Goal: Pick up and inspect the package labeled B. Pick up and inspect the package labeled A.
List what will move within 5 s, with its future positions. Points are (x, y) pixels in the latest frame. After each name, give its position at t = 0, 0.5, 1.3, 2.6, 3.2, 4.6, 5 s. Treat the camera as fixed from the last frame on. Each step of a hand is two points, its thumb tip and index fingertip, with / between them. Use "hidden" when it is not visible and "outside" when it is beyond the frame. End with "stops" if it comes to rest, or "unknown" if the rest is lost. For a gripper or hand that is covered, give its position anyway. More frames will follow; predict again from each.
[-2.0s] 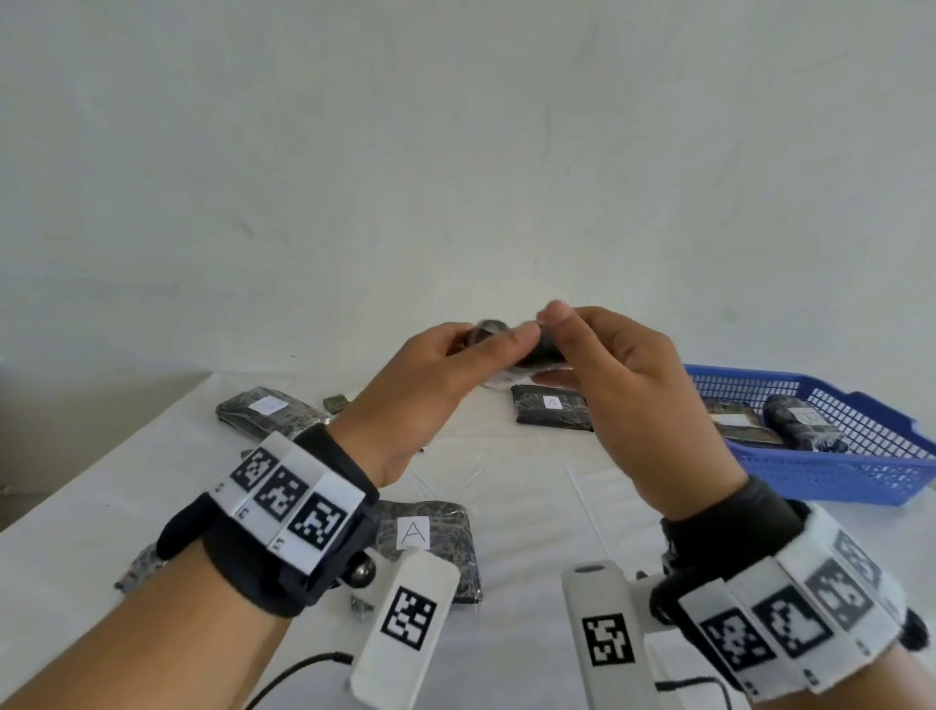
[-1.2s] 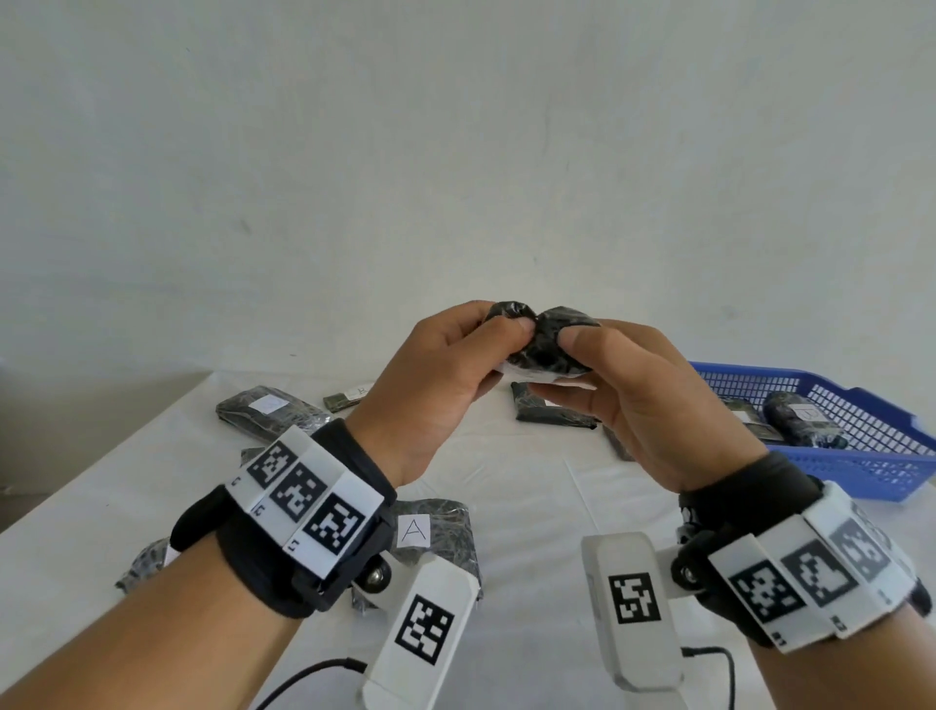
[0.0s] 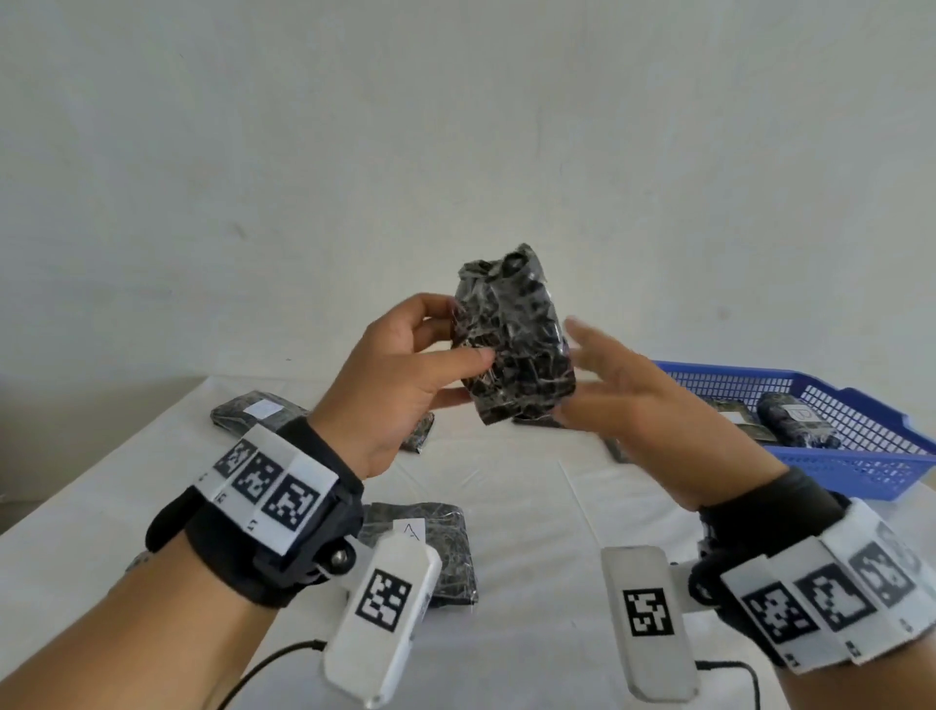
small dark wrapped package labeled B: (512, 335) (537, 356) (531, 357) (535, 386) (755, 372) (740, 435) (740, 435)
square dark package with black letter A: (418, 547) (418, 547) (418, 547) (418, 547) (418, 547) (418, 547) (406, 488)
left hand: (487, 355)/(473, 319) (514, 344)/(518, 355) (526, 348)/(504, 364) (515, 408)/(507, 323) (667, 377)/(662, 374) (405, 431)/(394, 435) (405, 424)/(386, 446)
right hand: (542, 405)/(523, 325) (545, 332)/(525, 369) (538, 337)/(537, 380) (570, 420)/(598, 339) (775, 366)/(802, 386) (411, 538)/(444, 501) (436, 556)/(433, 429)

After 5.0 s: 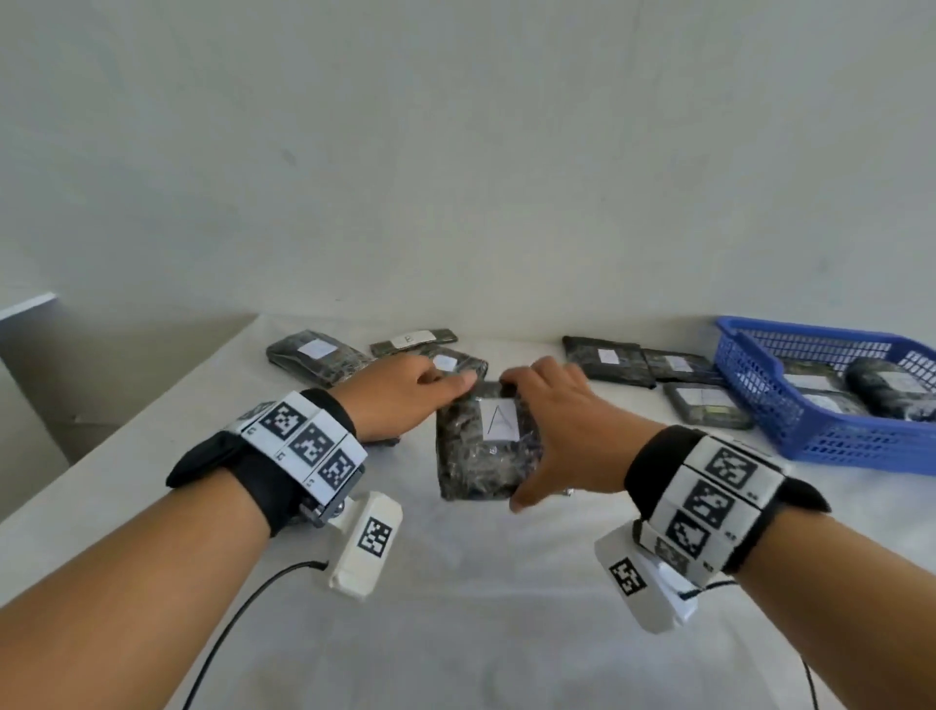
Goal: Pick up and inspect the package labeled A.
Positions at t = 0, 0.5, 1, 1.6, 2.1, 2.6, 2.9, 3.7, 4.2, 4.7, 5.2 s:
square dark package with black letter A: (490, 442) (696, 243) (791, 228) (707, 289) (743, 320) (763, 310) (738, 307) (778, 277) (730, 258) (758, 242) (740, 246)
left hand: (475, 372)/(451, 395) (605, 144)/(587, 210) (650, 136)/(606, 188) (565, 174)/(592, 226) (659, 234)/(626, 256) (656, 254)/(650, 264) (618, 232)/(625, 258) (628, 281)/(602, 193) (614, 270)/(568, 181) (635, 261)/(555, 159) (599, 286)/(550, 180)
right hand: (508, 512)/(501, 380) (687, 184)/(647, 220) (689, 163)/(664, 210) (775, 201)/(674, 245) (717, 252)/(693, 295) (714, 262)/(764, 258) (767, 253)/(733, 253) (702, 254)/(780, 233) (757, 264)/(754, 218) (720, 261)/(776, 196) (720, 265)/(754, 204)

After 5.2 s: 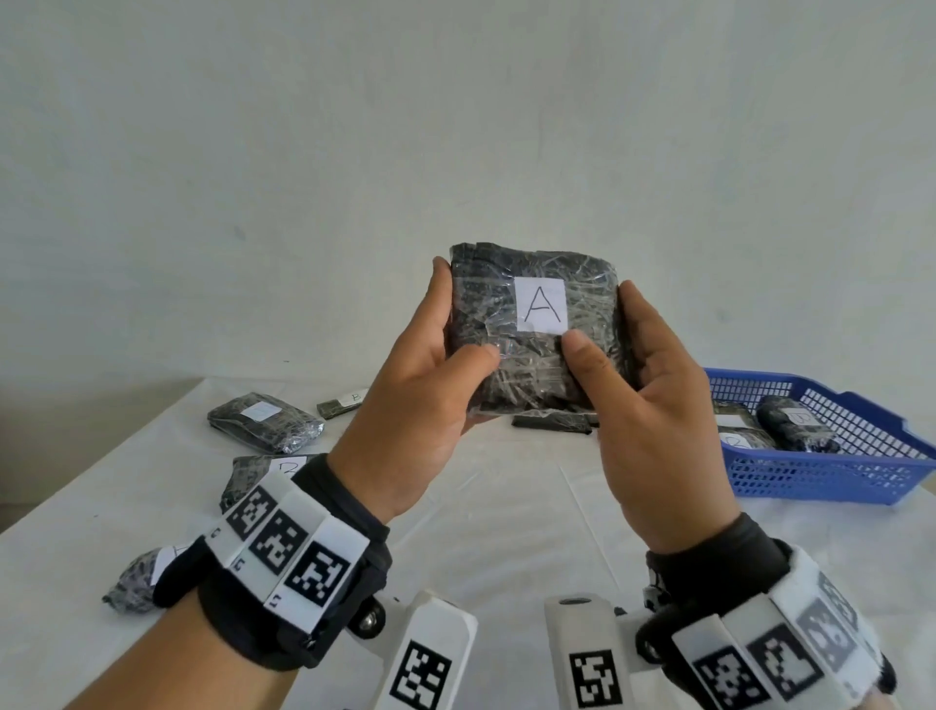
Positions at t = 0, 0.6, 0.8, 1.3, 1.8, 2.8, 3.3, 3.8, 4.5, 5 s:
square dark package with black letter A: (537, 326) (531, 333) (525, 330) (523, 340) (554, 376) (523, 368) (525, 378) (508, 384) (511, 386) (508, 376)
left hand: (490, 348)/(449, 261) (517, 353)/(455, 271) (504, 351)/(455, 269) (484, 369)/(496, 311) (516, 347)/(528, 317) (452, 305)/(504, 321) (501, 324)/(510, 354) (470, 289)/(490, 336) (474, 329)/(494, 341) (477, 314)/(479, 337)
right hand: (576, 330)/(613, 278) (531, 355)/(599, 283) (528, 362)/(585, 286) (547, 370)/(576, 297) (584, 317)/(576, 375) (588, 307)/(564, 339) (542, 327)/(544, 347) (568, 314)/(537, 349) (517, 328)/(548, 342) (570, 314)/(547, 347)

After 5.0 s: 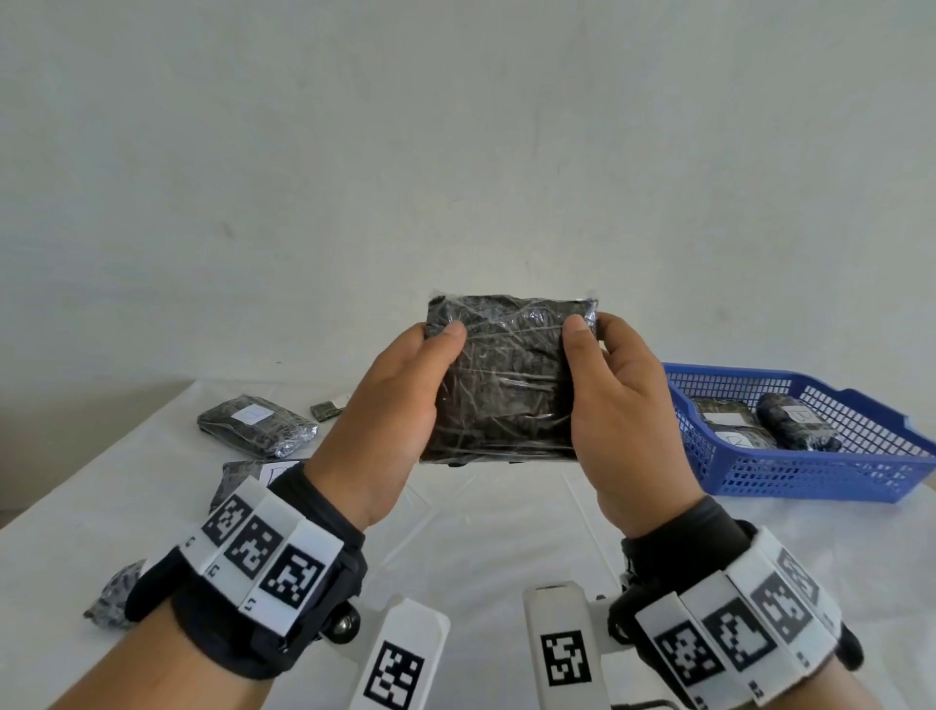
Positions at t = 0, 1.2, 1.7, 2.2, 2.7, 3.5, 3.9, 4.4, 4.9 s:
square dark package with black letter A: (507, 378) (509, 360) (513, 348) (502, 337) (497, 334) (528, 373) (524, 365) (519, 367) (514, 364)
left hand: (475, 312)/(477, 337) (474, 327)/(466, 301) (490, 339)/(455, 278) (469, 325)/(440, 257) (465, 347)/(437, 264) (493, 361)/(479, 318) (497, 314)/(499, 345) (475, 310)/(492, 341) (433, 297)/(490, 328)
right hand: (571, 312)/(547, 347) (565, 311)/(576, 293) (522, 323)/(594, 316) (560, 328)/(578, 302) (508, 336)/(562, 272) (584, 325)/(542, 340) (544, 321)/(561, 348) (529, 316)/(563, 335) (604, 292)/(557, 343)

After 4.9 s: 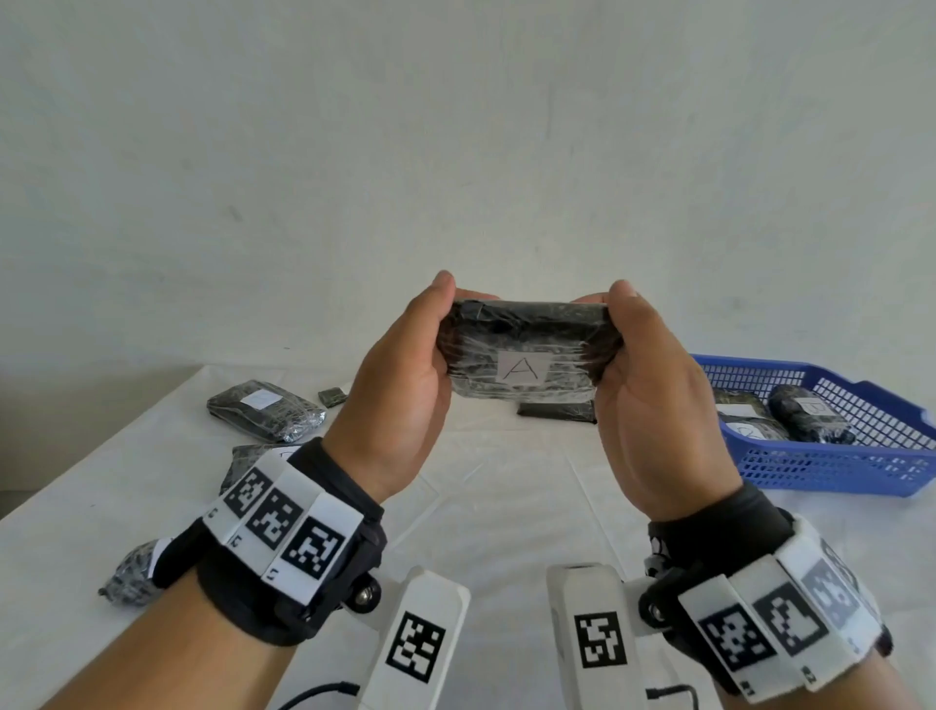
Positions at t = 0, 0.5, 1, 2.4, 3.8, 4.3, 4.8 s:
square dark package with black letter A: (526, 350) (539, 352) (544, 343) (541, 380) (546, 353) (546, 422) (559, 441)
square dark package with blue letter A: (366, 414) (366, 414) (366, 414) (366, 414) (366, 414) (366, 414) (400, 401)
left hand: (444, 281)/(502, 313) (491, 329)/(511, 320) (506, 267)/(566, 293) (518, 386)/(516, 347) (480, 296)/(508, 321) (504, 392)/(528, 383) (467, 426)/(437, 413)
right hand: (621, 276)/(571, 329) (567, 293)/(600, 284) (579, 293)/(570, 322) (579, 401)/(596, 315) (552, 354)/(569, 336) (504, 473)/(551, 382) (535, 454)/(574, 421)

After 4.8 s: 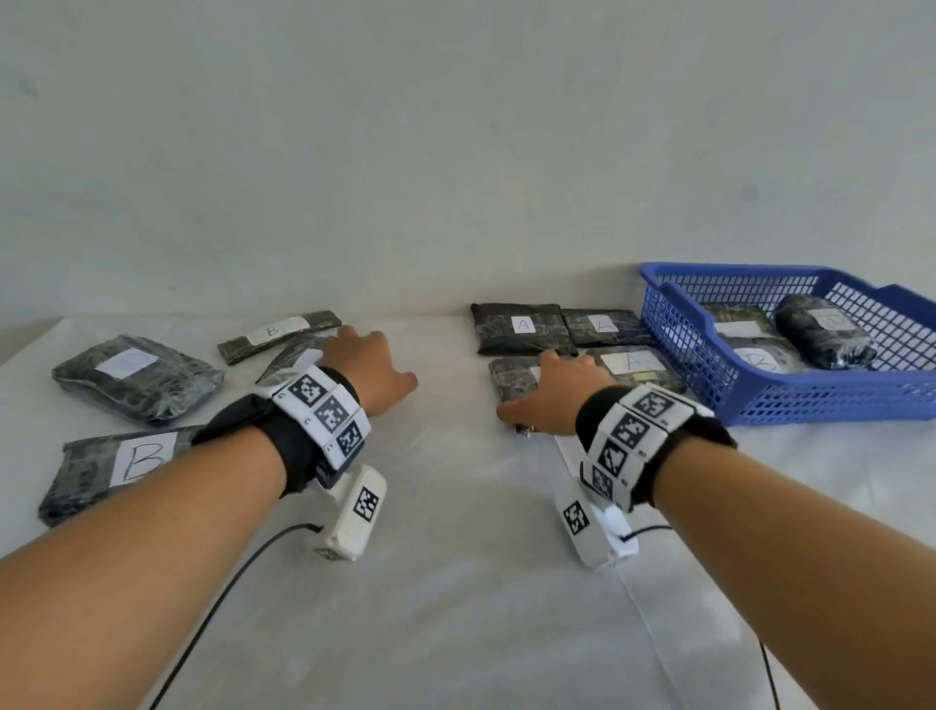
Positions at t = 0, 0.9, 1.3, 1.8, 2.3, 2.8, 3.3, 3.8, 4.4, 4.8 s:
square dark package with blue letter A: (300, 360) (467, 267) (438, 268) (429, 269) (430, 268) (422, 248) (415, 250) (433, 220) (423, 204) (423, 204)
left hand: (411, 377)/(375, 361) (449, 230)/(409, 207) (393, 214)/(435, 229) (408, 184)/(435, 222) (369, 138)/(427, 178) (351, 123)/(413, 172) (402, 165)/(435, 201) (387, 184)/(430, 171) (413, 181)/(445, 167) (396, 189)/(405, 125)
right hand: (499, 407)/(549, 359) (501, 235)/(497, 234) (481, 210)/(472, 206) (450, 188)/(478, 235) (508, 151)/(531, 225) (520, 140)/(503, 192) (454, 172)/(513, 189) (528, 156)/(524, 157) (464, 153)/(529, 106) (486, 166)/(552, 109)

